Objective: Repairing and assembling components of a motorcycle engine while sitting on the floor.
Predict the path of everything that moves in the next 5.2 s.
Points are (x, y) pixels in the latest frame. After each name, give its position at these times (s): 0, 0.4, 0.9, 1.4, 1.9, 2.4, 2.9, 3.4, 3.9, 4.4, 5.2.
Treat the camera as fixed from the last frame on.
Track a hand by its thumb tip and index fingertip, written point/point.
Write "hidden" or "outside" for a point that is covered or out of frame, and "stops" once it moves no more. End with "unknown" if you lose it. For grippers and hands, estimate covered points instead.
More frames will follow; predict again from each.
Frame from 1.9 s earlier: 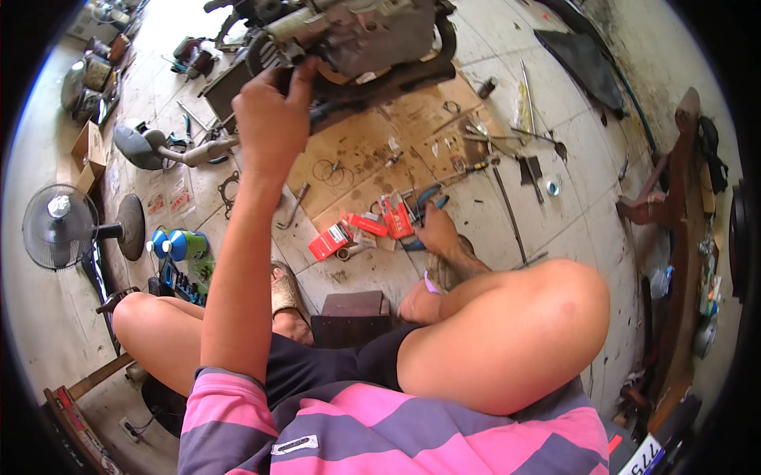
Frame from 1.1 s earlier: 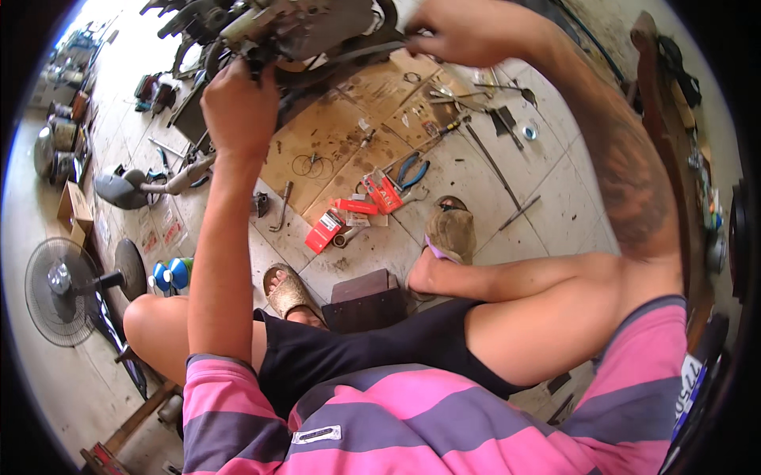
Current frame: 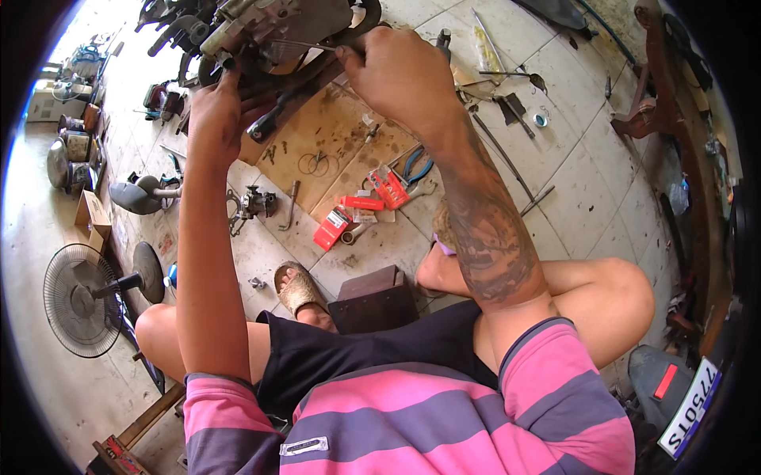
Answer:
T-handle driver with blue and black grip: (339, 49) (344, 60) (339, 62) (341, 62) (341, 65) (349, 60) (312, 60) (315, 41) (318, 21) (317, 17) (286, 91)
left hand: (236, 62)/(252, 71) (256, 67)/(234, 81) (233, 64)/(249, 66) (235, 64)/(251, 67) (253, 61)/(238, 75) (242, 55)/(247, 73) (246, 68)/(238, 72) (248, 61)/(253, 69) (240, 64)/(255, 61) (245, 62)/(256, 59) (246, 65)/(247, 56)
right hand: (346, 58)/(367, 65) (349, 65)/(363, 69) (341, 69)/(367, 77) (345, 67)/(359, 71) (345, 70)/(360, 75) (352, 65)/(365, 69) (327, 67)/(333, 72) (265, 28)/(272, 26) (295, 53)/(303, 50) (290, 41)/(294, 41) (281, 88)/(288, 105)

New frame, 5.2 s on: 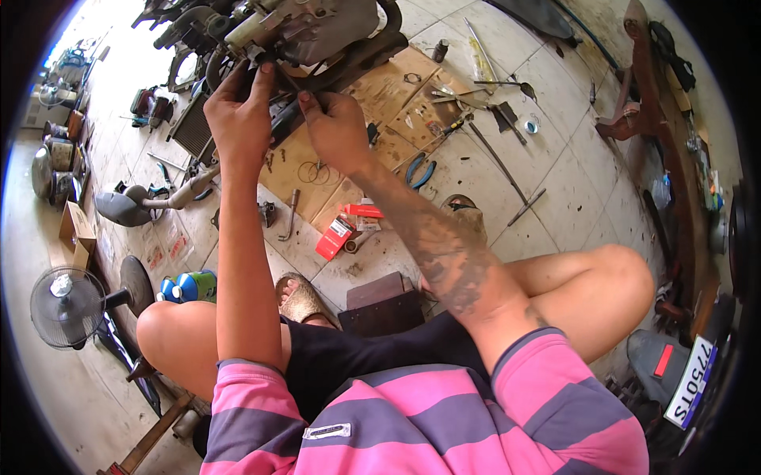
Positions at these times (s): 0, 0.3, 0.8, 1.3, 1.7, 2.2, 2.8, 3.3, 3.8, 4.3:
T-handle driver with blue and black grip: (303, 95) (340, 57) (314, 69) (311, 80) (307, 82) (332, 71) (366, 59) (339, 99) (364, 59) (369, 15)
left hand: (266, 64)/(263, 55) (268, 66)/(260, 58) (258, 67)/(258, 61) (256, 65)/(262, 59) (269, 67)/(268, 62) (261, 61)/(277, 64) (261, 61)/(274, 60) (269, 64)/(269, 59) (266, 65)/(273, 76) (269, 56)/(284, 63)
right hand: (300, 92)/(302, 110) (328, 65)/(350, 71) (310, 71)/(333, 79) (310, 81)/(317, 102) (304, 88)/(309, 102) (328, 49)/(337, 37) (364, 70)/(366, 61) (330, 102)/(327, 105) (357, 60)/(360, 62) (369, 26)/(368, 19)

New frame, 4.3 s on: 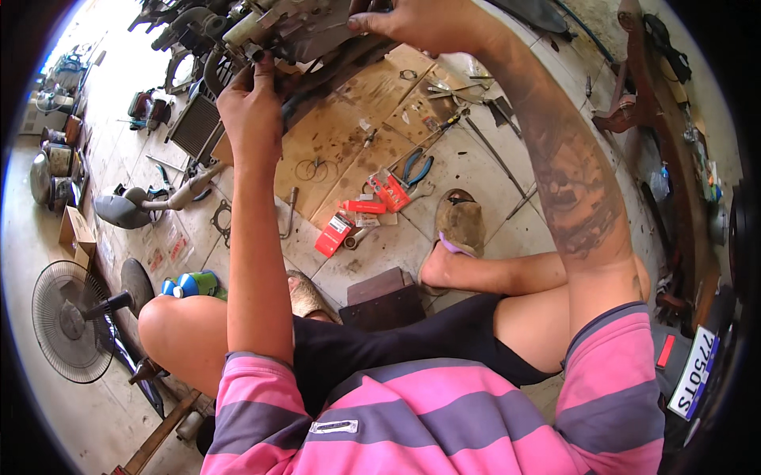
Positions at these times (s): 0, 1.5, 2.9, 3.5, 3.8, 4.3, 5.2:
T-handle driver with blue and black grip: (363, 12) (343, 19) (370, 91) (355, 101) (371, 80) (369, 6) (379, 60)
left hand: (266, 54)/(281, 62) (260, 64)/(272, 64) (272, 60)/(262, 81) (278, 63)/(260, 78) (278, 60)/(266, 77) (268, 53)/(283, 73) (273, 52)/(268, 70)
right hand: (363, 23)/(362, 15) (357, 17)/(362, 12) (407, 69)/(391, 90) (383, 82)/(364, 98) (393, 52)/(386, 75) outside (418, 21)/(400, 49)

